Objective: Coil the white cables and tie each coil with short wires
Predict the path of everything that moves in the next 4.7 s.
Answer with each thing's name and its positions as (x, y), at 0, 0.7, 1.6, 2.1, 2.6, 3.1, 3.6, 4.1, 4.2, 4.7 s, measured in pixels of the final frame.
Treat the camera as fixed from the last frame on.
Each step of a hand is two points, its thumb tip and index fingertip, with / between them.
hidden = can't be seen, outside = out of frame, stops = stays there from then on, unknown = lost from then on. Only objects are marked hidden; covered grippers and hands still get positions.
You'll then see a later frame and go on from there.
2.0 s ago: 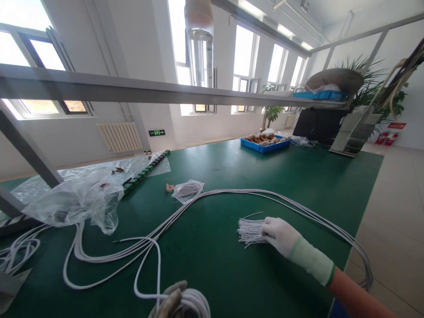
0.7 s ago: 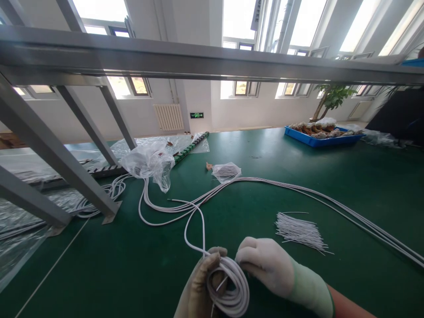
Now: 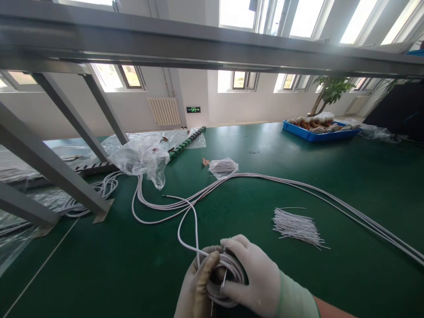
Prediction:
white cable: (225, 278) (231, 289) (231, 281) (231, 288) (230, 289) (221, 293) (216, 286) (210, 301) (212, 297) (207, 293)
short white tie wire: (224, 278) (232, 244) (233, 250) (236, 268) (238, 267) (230, 265) (232, 265) (229, 266) (228, 262) (224, 256)
left hand: (213, 249)/(217, 248) (220, 255)/(225, 253) (232, 257)/(227, 257) (236, 262)/(231, 264) (222, 244)/(229, 262) (213, 243)/(215, 257) (211, 246)/(217, 260) (208, 263)/(214, 261) (207, 258)/(214, 262) (197, 258)/(206, 255)
right hand: (224, 291)/(220, 246) (233, 262)/(221, 258) (238, 242)/(231, 239) (241, 267)/(232, 264) (239, 270)/(245, 278) (237, 258)/(233, 252) (230, 256)/(243, 269) (229, 266)/(233, 268) (227, 261)/(232, 267) (228, 259)/(223, 253)

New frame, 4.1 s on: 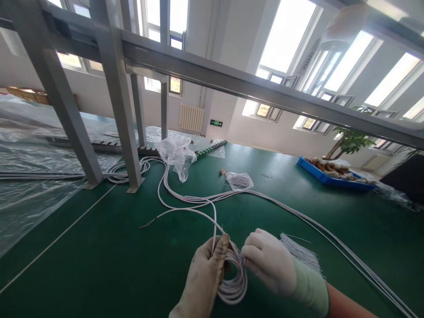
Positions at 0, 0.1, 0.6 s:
short white tie wire: (241, 260) (240, 257) (237, 252)
left hand: (238, 241)/(231, 250) (235, 239)/(229, 252) (230, 235)/(223, 244)
right hand: (243, 258)/(243, 263) (240, 255)/(242, 263) (240, 254)/(235, 250)

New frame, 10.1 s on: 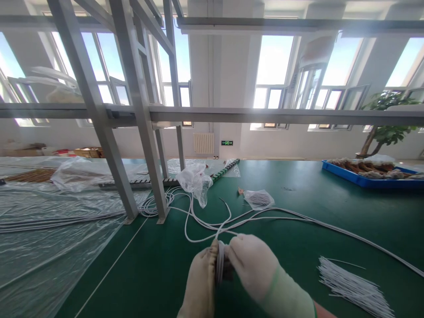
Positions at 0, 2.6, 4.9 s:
white cable: (220, 261) (226, 274) (223, 266)
left hand: (225, 257)/(225, 253) (224, 246)/(235, 259) (224, 247)/(222, 244)
right hand: (226, 248)/(230, 261) (239, 237)/(247, 242) (235, 269)/(240, 280)

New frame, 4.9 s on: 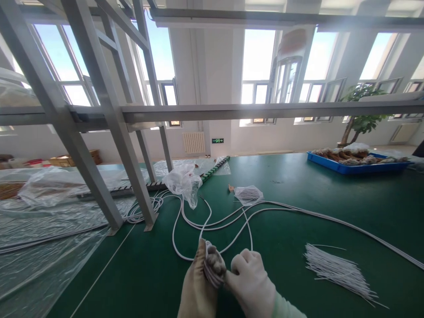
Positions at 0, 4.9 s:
white cable: (213, 267) (233, 286)
left hand: (213, 248)/(211, 245) (223, 267)/(222, 258)
right hand: (226, 268)/(232, 278) (341, 263)/(336, 262)

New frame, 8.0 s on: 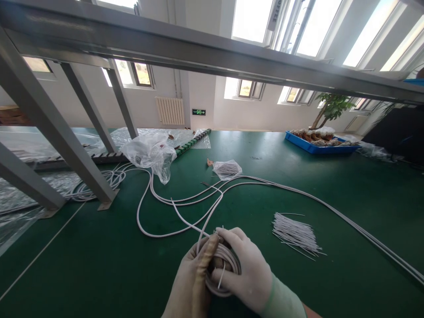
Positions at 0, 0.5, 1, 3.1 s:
short white tie wire: (221, 276) (231, 238) hidden (237, 262)
right hand: (212, 281)/(214, 230) (229, 255)/(220, 235) (230, 248)/(222, 243) (247, 258)/(235, 242)

